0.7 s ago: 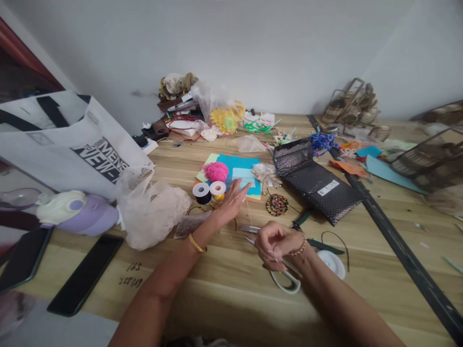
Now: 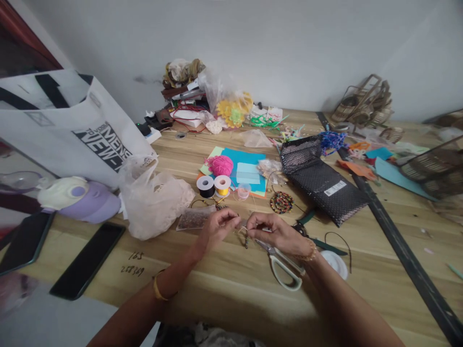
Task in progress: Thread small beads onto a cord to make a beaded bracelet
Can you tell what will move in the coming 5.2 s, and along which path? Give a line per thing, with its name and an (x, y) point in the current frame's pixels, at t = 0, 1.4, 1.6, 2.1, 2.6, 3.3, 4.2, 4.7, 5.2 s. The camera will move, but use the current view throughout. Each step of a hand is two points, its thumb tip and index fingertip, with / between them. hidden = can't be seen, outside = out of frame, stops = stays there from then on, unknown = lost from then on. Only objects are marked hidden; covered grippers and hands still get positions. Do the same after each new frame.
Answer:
cord strung with multicolored beads: (245, 237) (243, 235) (243, 242) (238, 243) (237, 239) (236, 238) (237, 229) (243, 229) (240, 236)
left hand: (239, 220)/(240, 225) (252, 237)/(249, 237) (252, 242)/(250, 236) (248, 232)/(251, 237) (243, 225)/(248, 227) (246, 232)/(242, 235) (246, 223)/(242, 229) (244, 227)/(246, 231) (248, 226)/(245, 231)
right hand: (247, 232)/(250, 237) (252, 228)/(250, 230) (254, 224)/(253, 227) (256, 215)/(257, 218) (251, 223)/(251, 227) (247, 224)/(248, 227) (258, 218)/(249, 201) (249, 225)/(246, 231) (249, 224)/(249, 230)

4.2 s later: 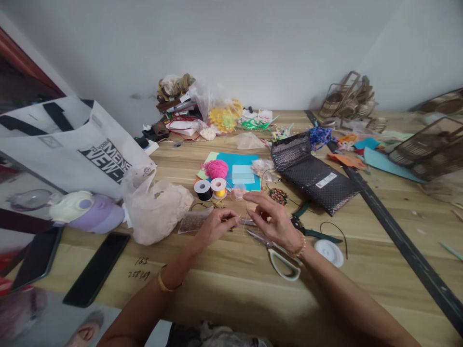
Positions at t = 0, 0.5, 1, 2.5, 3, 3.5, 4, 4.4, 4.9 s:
cord strung with multicolored beads: (233, 226) (239, 226) (237, 233) (240, 216) (242, 230) (243, 226) (238, 231) (234, 234) (222, 231)
left hand: (241, 220)/(238, 226) (241, 224)/(243, 228) (243, 222)/(241, 228) (235, 217)/(235, 226) (241, 235)/(245, 231) (246, 230)/(242, 230) (247, 231)/(241, 231) (244, 229)/(241, 232) (224, 219)/(217, 225)
right hand: (250, 212)/(241, 198) (245, 221)/(242, 227) (244, 220)/(244, 226) (254, 204)/(258, 212) (244, 220)/(251, 227) (244, 224)/(247, 230) (241, 224)/(244, 230) (247, 224)/(248, 228) (252, 224)/(251, 229)

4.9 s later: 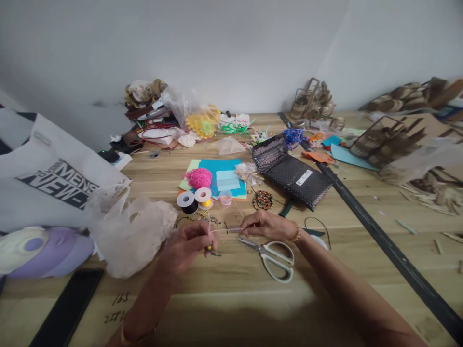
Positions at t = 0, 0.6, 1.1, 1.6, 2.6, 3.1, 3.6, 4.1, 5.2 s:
cord strung with multicolored beads: (212, 249) (227, 247) (226, 244) (228, 244) (223, 245) (224, 243) (228, 240) stops
left hand: (212, 239)/(206, 245) (235, 236)/(231, 239) (233, 235)/(231, 239) (233, 239)/(229, 247) (224, 235)/(219, 237) (226, 234)/(221, 237) stops
right hand: (242, 234)/(242, 239) (238, 237)/(227, 228) (232, 232)/(231, 234) (230, 234)/(229, 239) (240, 213)/(239, 213) (232, 231)/(229, 234) (229, 223)/(231, 231) (231, 216)/(230, 231) (232, 235)/(227, 235)

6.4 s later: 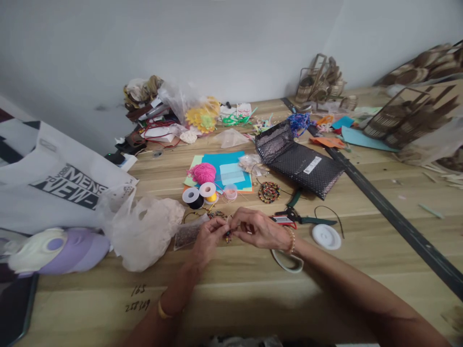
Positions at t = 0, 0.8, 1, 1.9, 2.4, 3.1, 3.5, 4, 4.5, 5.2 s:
cord strung with multicolored beads: (228, 235) (235, 230) (235, 230) (234, 231) (233, 226) (232, 229) (232, 226) (232, 235) (232, 238) (233, 243)
right hand: (235, 236)/(233, 233) (236, 233)/(237, 230) (236, 232)/(236, 230) (236, 223)/(232, 227) (235, 221)/(235, 224) (233, 221)/(238, 225) (235, 219)/(238, 223) (233, 224)/(232, 216) (232, 226)/(233, 230) (233, 228)/(235, 232)

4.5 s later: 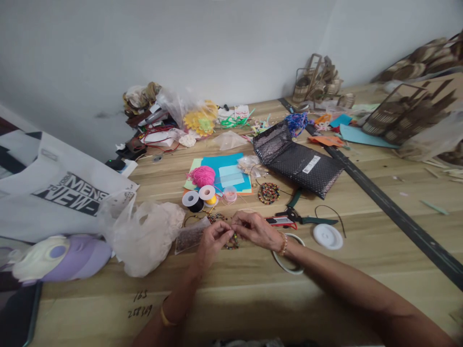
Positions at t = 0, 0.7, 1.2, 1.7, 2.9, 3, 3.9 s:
cord strung with multicolored beads: (232, 241) (233, 246) (234, 243) (235, 240) (232, 229) (233, 228) (238, 231)
left hand: (236, 232)/(232, 235) (237, 237)/(231, 238) (237, 233)/(236, 236) (236, 233)/(234, 237) (236, 217)/(234, 223) (236, 217)/(234, 223) (239, 226)/(237, 231)
right hand: (231, 228)/(233, 232) (233, 230)/(235, 235) (232, 226)/(235, 231) (232, 226)/(234, 229) (237, 219)/(241, 224) (237, 219)/(242, 224) (242, 226)/(243, 231)

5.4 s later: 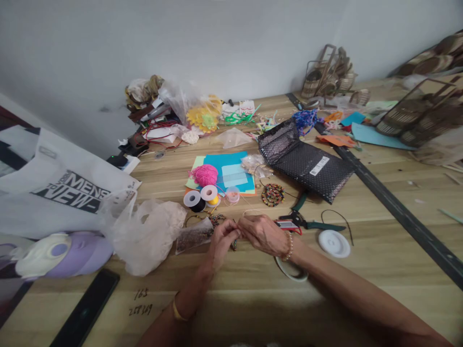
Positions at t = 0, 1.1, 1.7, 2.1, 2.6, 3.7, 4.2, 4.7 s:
cord strung with multicolored beads: (234, 242) (239, 238) (240, 237) (236, 240) (232, 234) (239, 238) (235, 225) (236, 227)
left hand: (242, 232)/(239, 234) (240, 226)/(238, 231) (237, 229)/(240, 234) (237, 226)/(237, 233) (236, 224)/(233, 229) (236, 223)/(230, 225) (233, 209)/(232, 210) (234, 213)/(229, 216)
right hand: (242, 229)/(245, 236) (245, 228)/(244, 231) (243, 231)/(248, 238) (244, 233)/(252, 237) (243, 220)/(247, 223) (241, 213)/(244, 219) (241, 226)/(244, 227) (241, 238)/(238, 237)

